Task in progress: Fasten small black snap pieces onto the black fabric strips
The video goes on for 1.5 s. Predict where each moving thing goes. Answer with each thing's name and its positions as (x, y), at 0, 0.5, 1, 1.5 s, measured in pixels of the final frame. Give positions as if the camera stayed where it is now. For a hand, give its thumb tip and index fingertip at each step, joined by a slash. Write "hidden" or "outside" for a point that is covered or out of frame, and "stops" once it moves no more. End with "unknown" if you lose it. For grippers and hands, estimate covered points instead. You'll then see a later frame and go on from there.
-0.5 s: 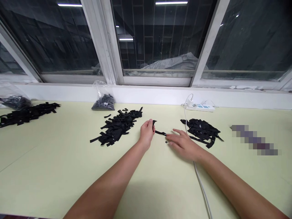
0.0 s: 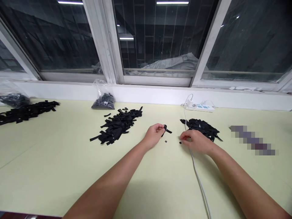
small black snap piece: (180, 143) (180, 143) (180, 142) (175, 137)
left hand: (166, 129)/(165, 129) (159, 125)/(159, 122) (170, 140)/(172, 138) (168, 137)/(171, 137)

